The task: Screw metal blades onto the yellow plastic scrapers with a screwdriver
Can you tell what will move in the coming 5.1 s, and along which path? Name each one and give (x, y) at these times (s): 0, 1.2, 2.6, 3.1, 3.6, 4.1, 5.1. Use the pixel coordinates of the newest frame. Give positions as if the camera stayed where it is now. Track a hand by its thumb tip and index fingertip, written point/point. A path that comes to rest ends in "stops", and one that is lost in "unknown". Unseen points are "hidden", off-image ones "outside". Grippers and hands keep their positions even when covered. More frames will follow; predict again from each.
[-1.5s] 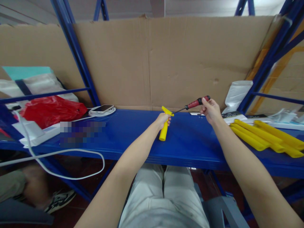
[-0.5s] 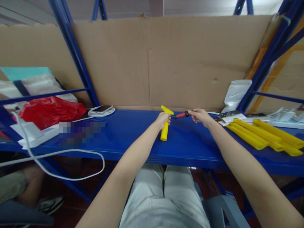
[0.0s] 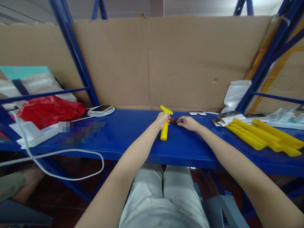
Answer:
left hand: (170, 116)/(169, 114) (171, 116)/(171, 114) (171, 117)/(172, 114) (171, 117)/(172, 114) (176, 121)/(177, 111) (174, 120)/(179, 112) (173, 118)/(179, 110)
right hand: (178, 123)/(177, 122) (194, 117)/(195, 115) (192, 121)/(187, 118) (188, 122)/(187, 124) (186, 114)/(186, 116) (183, 110)/(185, 112) (182, 111)/(182, 112)

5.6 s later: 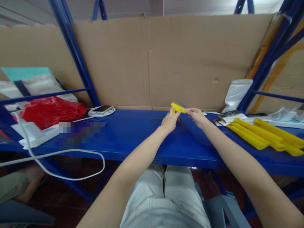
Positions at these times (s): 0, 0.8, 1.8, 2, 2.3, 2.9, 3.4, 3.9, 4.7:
yellow plastic scraper: (175, 113) (168, 120) (171, 122) (172, 122) (175, 124) stops
left hand: (174, 121)/(182, 110) (170, 121)/(174, 109) (175, 122)/(176, 107) (178, 122)/(178, 108) (180, 124)/(182, 110) stops
right hand: (182, 109)/(183, 112) (197, 120)/(192, 117) (192, 118)/(188, 120) (188, 113)/(187, 113) (182, 111)/(185, 110) (181, 111)/(185, 112) (182, 109)/(185, 112) (184, 112)/(184, 114) (185, 113)/(185, 114)

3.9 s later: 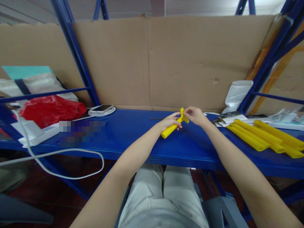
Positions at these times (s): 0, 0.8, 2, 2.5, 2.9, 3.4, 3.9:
yellow plastic scraper: (175, 125) (175, 125) (170, 121) (166, 121) stops
left hand: (180, 125)/(183, 112) (180, 126)/(184, 112) (175, 119)/(170, 108) (170, 118)/(164, 109) stops
right hand: (184, 113)/(184, 114) (185, 114)/(185, 114) (179, 118)/(178, 119) (177, 124)/(174, 117) (177, 122)/(175, 119) (174, 123)/(173, 118) (178, 121)/(177, 120)

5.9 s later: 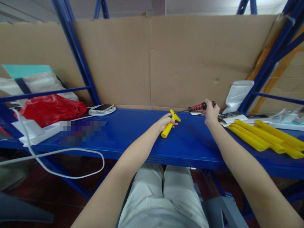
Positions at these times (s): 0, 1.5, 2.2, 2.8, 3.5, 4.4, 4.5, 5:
red and black screwdriver: (196, 108) (192, 106) stops
right hand: (205, 96)/(207, 103) (203, 95)/(203, 102) (204, 93)/(202, 101) (203, 94)/(204, 102) (203, 94)/(205, 102) (203, 94)/(202, 101) (202, 94)/(201, 101) (199, 97)/(206, 103)

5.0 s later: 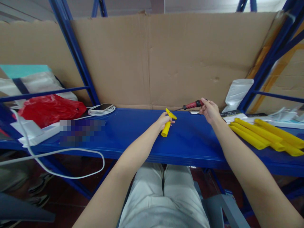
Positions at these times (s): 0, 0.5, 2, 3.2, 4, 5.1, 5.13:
red and black screwdriver: (191, 106) (191, 105) (192, 105) (179, 116) (173, 110) stops
left hand: (172, 121)/(170, 112) (172, 122)/(170, 113) (172, 122)/(170, 112) (171, 121)/(169, 111) (174, 123)/(174, 115) (174, 122)/(176, 116) (174, 122)/(176, 116)
right hand: (199, 96)/(205, 102) (200, 95)/(201, 101) (197, 97)/(203, 102) (186, 119)/(185, 117) (196, 111)/(196, 109) (197, 113)/(200, 114) (197, 113)/(201, 114)

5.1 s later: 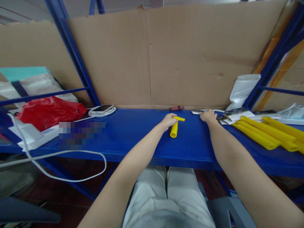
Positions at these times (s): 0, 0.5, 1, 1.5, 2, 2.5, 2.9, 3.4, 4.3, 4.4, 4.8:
yellow plastic scraper: (175, 125) (175, 125) (175, 125) (175, 125) (172, 124) (167, 116) (162, 111) (171, 112) (185, 118) (185, 118) (183, 121)
black and white packaging card: (198, 113) (198, 114) (197, 113) (196, 112) (196, 113) (191, 108) (185, 110) (177, 109) (179, 105) (179, 105) (173, 110)
left hand: (176, 122)/(178, 115) (177, 122)/(179, 116) (176, 121)/(176, 115) (179, 124)/(175, 120) (177, 124)/(175, 124) (168, 109)/(166, 111) (160, 107)/(160, 107) (168, 107)/(168, 107) (172, 101)/(174, 105) (174, 104)/(173, 106) (169, 109)/(165, 106)

